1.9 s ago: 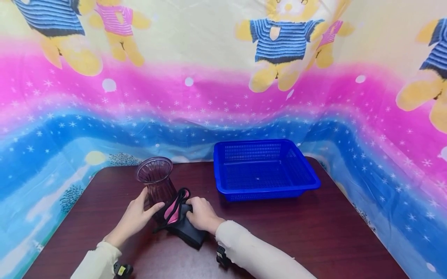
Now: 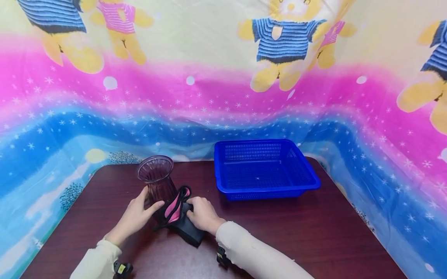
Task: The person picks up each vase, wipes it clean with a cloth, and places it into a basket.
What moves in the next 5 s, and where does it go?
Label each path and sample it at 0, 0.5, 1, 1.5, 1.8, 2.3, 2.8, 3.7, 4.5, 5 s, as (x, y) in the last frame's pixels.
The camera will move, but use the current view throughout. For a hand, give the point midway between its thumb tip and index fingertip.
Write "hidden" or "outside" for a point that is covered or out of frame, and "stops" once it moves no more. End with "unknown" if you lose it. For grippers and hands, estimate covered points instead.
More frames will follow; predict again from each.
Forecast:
gray and pink cloth: (182, 219) (180, 213) (174, 200) (177, 205) (179, 211) (182, 217) (184, 220) (184, 219) (186, 220) (195, 225)
right hand: (188, 209) (185, 202) (180, 190) (182, 196) (185, 202) (187, 209) (189, 211) (188, 209) (191, 210) (199, 215)

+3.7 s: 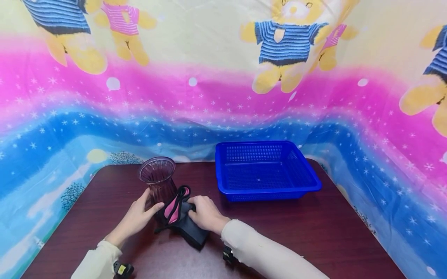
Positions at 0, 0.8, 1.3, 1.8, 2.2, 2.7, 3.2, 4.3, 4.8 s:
gray and pink cloth: (185, 220) (187, 221) (196, 225) (211, 232) (224, 232) (241, 232) (253, 233) (269, 232) (266, 236)
right hand: (189, 210) (192, 210) (201, 216) (213, 222) (225, 222) (242, 222) (254, 222) (267, 224) (263, 228)

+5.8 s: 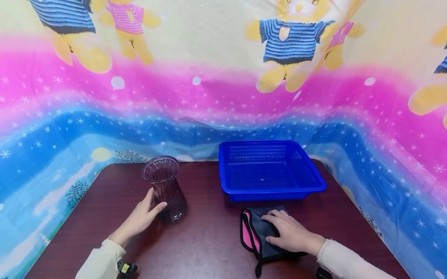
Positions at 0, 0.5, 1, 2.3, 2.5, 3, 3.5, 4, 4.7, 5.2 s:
translucent purple ribbed vase: (167, 189) (167, 189) (167, 190) (167, 189) (167, 189) (168, 189) (172, 185) (175, 176) (184, 167) (196, 162)
left hand: (162, 193) (163, 193) (164, 193) (168, 194) (167, 193) (172, 195) (175, 192) (175, 183) (182, 175) (193, 171)
right hand: (265, 230) (273, 212) (288, 192) stops

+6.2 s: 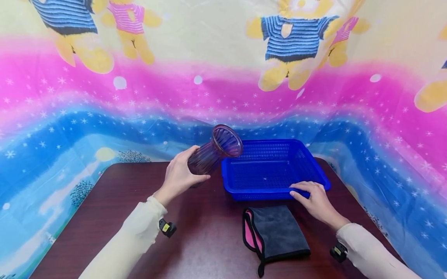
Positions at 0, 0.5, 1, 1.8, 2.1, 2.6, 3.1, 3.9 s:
translucent purple ribbed vase: (214, 153) (225, 149) (236, 146) (253, 144) (258, 145) (267, 147) (272, 153) (272, 161)
left hand: (208, 162) (217, 159) (229, 156) (245, 153) (250, 154) (257, 156) (261, 160) (262, 166)

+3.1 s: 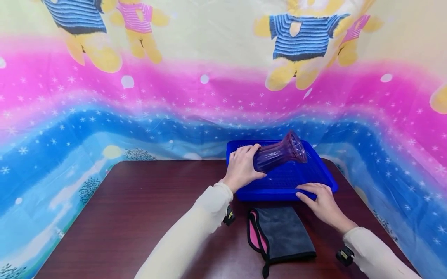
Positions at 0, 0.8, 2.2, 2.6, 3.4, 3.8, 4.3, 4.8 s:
translucent purple ribbed vase: (278, 153) (278, 161) (280, 172) (277, 175) (277, 178) stops
left hand: (267, 161) (268, 167) (269, 176) stops

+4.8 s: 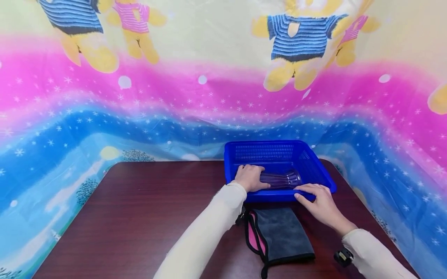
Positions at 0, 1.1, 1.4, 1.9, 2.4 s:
left hand: (270, 178) (266, 164) (261, 163) (239, 166) (220, 171)
right hand: (297, 193) (298, 187) (294, 188) (285, 191) (277, 194)

